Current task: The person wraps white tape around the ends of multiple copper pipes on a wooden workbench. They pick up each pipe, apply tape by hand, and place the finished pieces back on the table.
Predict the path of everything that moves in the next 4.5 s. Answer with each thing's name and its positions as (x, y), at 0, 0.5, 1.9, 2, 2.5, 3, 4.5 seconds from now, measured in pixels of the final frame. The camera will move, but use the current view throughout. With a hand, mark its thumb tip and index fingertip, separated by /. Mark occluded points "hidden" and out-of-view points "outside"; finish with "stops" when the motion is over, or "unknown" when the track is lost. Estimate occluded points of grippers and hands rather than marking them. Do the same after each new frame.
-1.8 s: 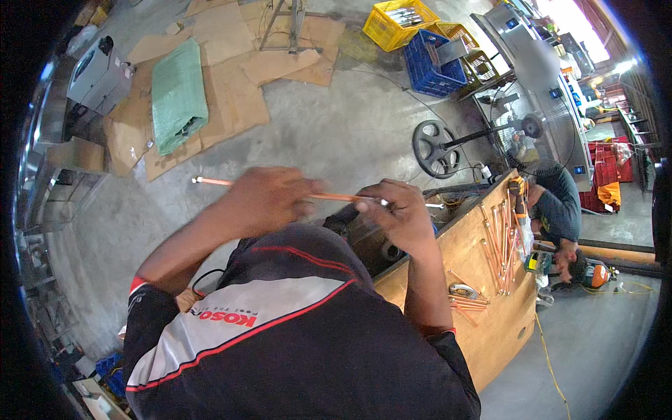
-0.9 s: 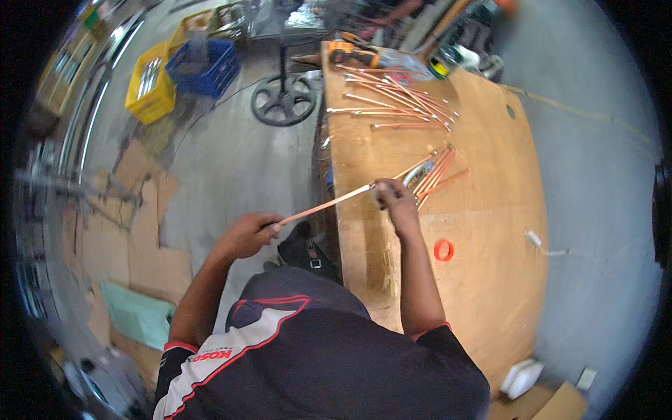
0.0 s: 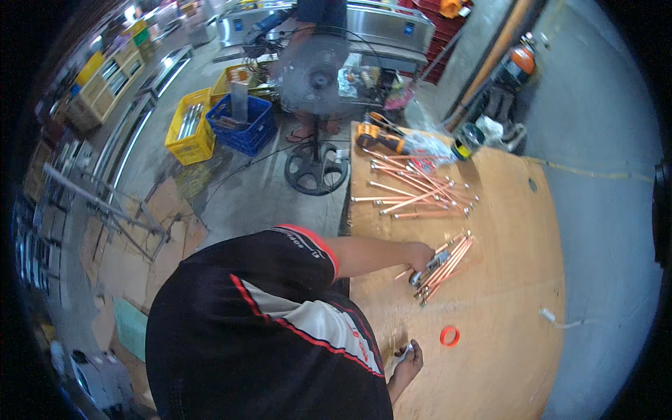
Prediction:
copper pipe with end fittings: (424, 259) (423, 262) (450, 315) (442, 323) (425, 327) (430, 321) (392, 272)
white tape roll: (405, 352) (414, 351) (445, 325) (448, 324) (449, 321) (454, 323) (424, 339)
left hand: (420, 274)/(427, 262) (417, 273)/(430, 263) (445, 327)/(442, 316) (440, 321)/(436, 313) (424, 332)/(444, 315) (433, 329)/(450, 323) (417, 308)/(429, 308)
right hand: (409, 350)/(411, 341) (417, 348)/(427, 338) (430, 329)/(436, 321) (442, 328)/(444, 322) (439, 330)/(440, 323) (442, 330)/(445, 321) (426, 354)/(453, 322)

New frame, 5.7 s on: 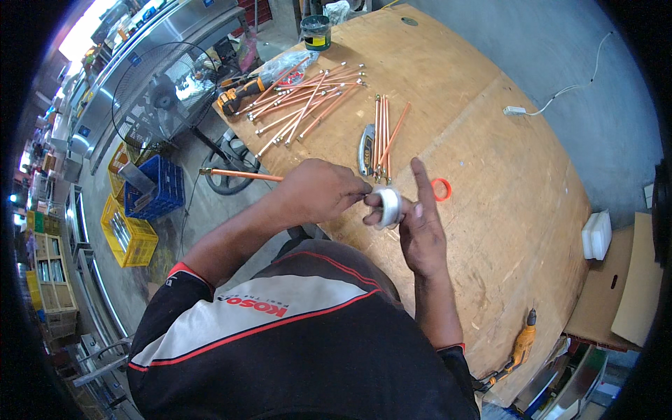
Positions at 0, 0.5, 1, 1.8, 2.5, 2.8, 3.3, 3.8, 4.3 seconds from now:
copper pipe with end fittings: (291, 181) (296, 183) (295, 179) (288, 184) (282, 185) (286, 188) (293, 191) (329, 146) (324, 177)
white tape roll: (387, 207) (387, 183) (396, 195) (387, 201) (377, 207) (393, 184) (374, 196) (379, 171) (353, 143)
left hand: (356, 199)/(364, 192) (358, 203)/(369, 194) (359, 198)/(358, 193) (355, 199)/(360, 192) (353, 195)/(357, 187) (354, 208)/(352, 201) (357, 193)/(374, 178) (333, 145)/(341, 125) (321, 181)/(343, 164)
right hand: (420, 202)/(413, 162) (410, 175)/(408, 148) (427, 185)/(419, 150) (419, 191)/(419, 159) (408, 202)/(406, 164) (422, 175)/(421, 143) (373, 196)/(385, 164) (379, 171)/(372, 155) (336, 182)/(339, 154)

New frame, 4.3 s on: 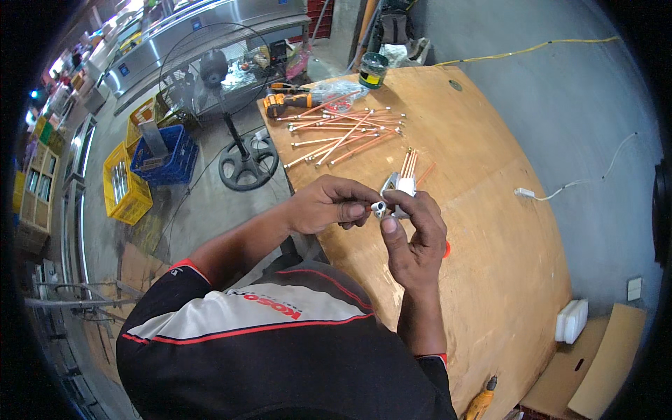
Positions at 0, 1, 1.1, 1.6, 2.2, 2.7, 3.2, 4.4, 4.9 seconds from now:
copper pipe with end fittings: (362, 210) (358, 165) (354, 160) (356, 176) (349, 150) (378, 149) (366, 199) (343, 196) (341, 203)
white tape roll: (401, 191) (438, 184) (430, 191) (380, 222) (354, 230) (355, 228) (415, 208) (414, 198) (414, 205)
left hand: (361, 213)/(380, 204) (290, 164)/(299, 159) (272, 144)/(287, 146) (313, 158)/(330, 151) (356, 135)/(379, 163) (407, 142)/(419, 132) (391, 203)/(402, 187) (395, 225)/(398, 213) (387, 236)/(397, 214)
right hand: (377, 219)/(385, 196) (464, 180)/(449, 175) (455, 184)/(442, 182) (403, 208)/(389, 207) (376, 211)/(364, 216) (373, 213)/(363, 213) (420, 220)/(416, 187) (402, 215)/(403, 202) (397, 227)/(400, 218)

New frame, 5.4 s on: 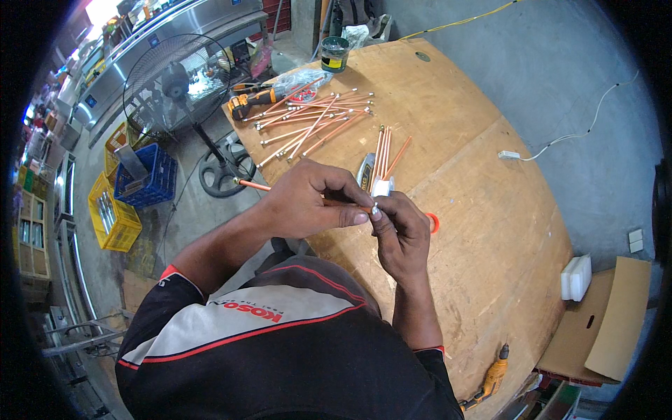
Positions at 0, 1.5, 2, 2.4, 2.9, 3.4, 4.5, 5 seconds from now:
copper pipe with end fittings: (304, 197) (301, 186) (274, 168) (287, 182) (285, 175) (289, 185) (281, 185) (279, 182)
white tape roll: (382, 189) (398, 183) (362, 222) (390, 192) (364, 218) (382, 212) (382, 200) (357, 214)
left hand: (361, 221)/(363, 208) (366, 232)/(369, 227) (352, 192)/(352, 186) (355, 223)/(361, 216) (353, 205)/(353, 198) (353, 218)/(362, 194) (359, 220)/(389, 171) (355, 212)/(376, 171)
right hand: (371, 210)/(368, 202) (388, 194)/(406, 155) (369, 231)/(387, 185) (399, 197)/(417, 154) (374, 228)/(385, 182) (380, 231)/(405, 173) (415, 191)/(405, 161) (381, 206)/(378, 175)

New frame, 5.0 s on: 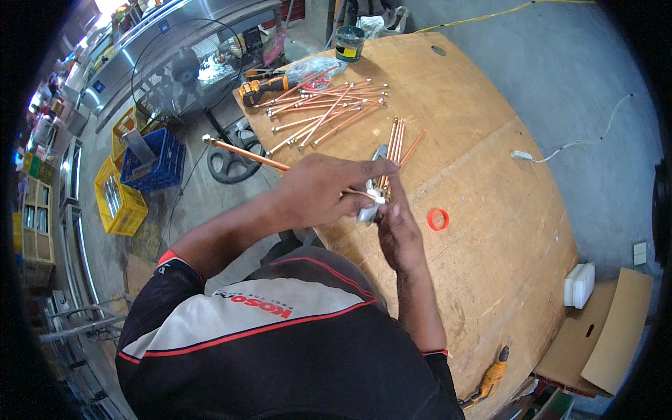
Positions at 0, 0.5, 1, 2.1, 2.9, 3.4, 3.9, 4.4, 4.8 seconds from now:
copper pipe with end fittings: (291, 170) (292, 169) (295, 192) (293, 182) (293, 177) (296, 186) (298, 183) (306, 196) (294, 137)
white tape roll: (370, 207) (390, 218) (410, 179) (392, 189) (379, 210) (390, 187) (376, 204) (378, 205) (388, 198)
left hand: (368, 204)/(392, 163) (355, 206)/(392, 173) (364, 224)/(376, 153) (365, 214)/(395, 157) (364, 196)/(387, 147) (365, 211)/(392, 159) (364, 203)/(379, 187) (360, 194)/(370, 187) (308, 134)/(309, 128)
right hand: (395, 200)/(392, 168) (430, 221)/(418, 172) (433, 188)/(442, 140) (408, 186)/(427, 147) (373, 226)/(405, 174) (391, 193)/(416, 153) (373, 210)/(400, 169) (374, 199)/(385, 177) (387, 202)/(393, 190)

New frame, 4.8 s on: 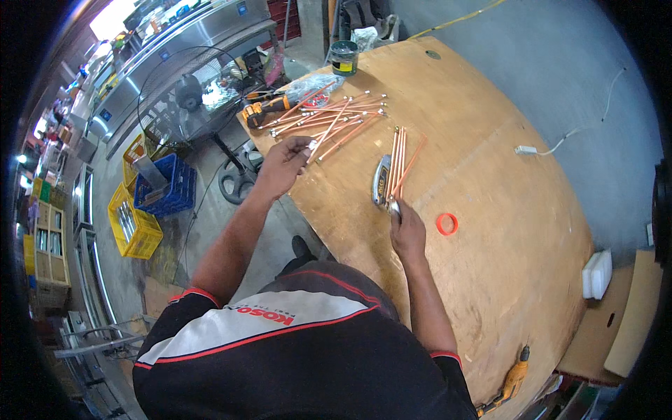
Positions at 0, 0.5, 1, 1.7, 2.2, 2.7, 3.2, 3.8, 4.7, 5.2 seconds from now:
copper pipe with end fittings: (297, 155) (350, 190) (361, 204) (401, 217) (375, 232) (353, 256) (344, 253) (362, 264) (375, 268) hidden
white tape roll: (395, 208) (376, 237) (393, 241) (393, 241) (393, 241) (393, 241) (393, 241) (393, 241) (393, 241) hidden
left hand: (310, 151)/(311, 145) (337, 144)/(342, 136) (357, 167)/(358, 157) (384, 233)/(405, 210) (372, 227)/(392, 224) (355, 238)/(365, 225) (345, 219)/(358, 212) (368, 208)/(388, 200) (236, 242)/(221, 276) (261, 273)/(274, 389)
right hand: (394, 212)/(398, 199) (362, 236)/(369, 224) (361, 236)/(367, 218) (399, 218)/(417, 198) (377, 239)/(363, 240) (351, 263)/(343, 258) (341, 260)/(338, 256) (356, 267)/(353, 267) (368, 272)/(367, 273) (372, 273)/(373, 274)

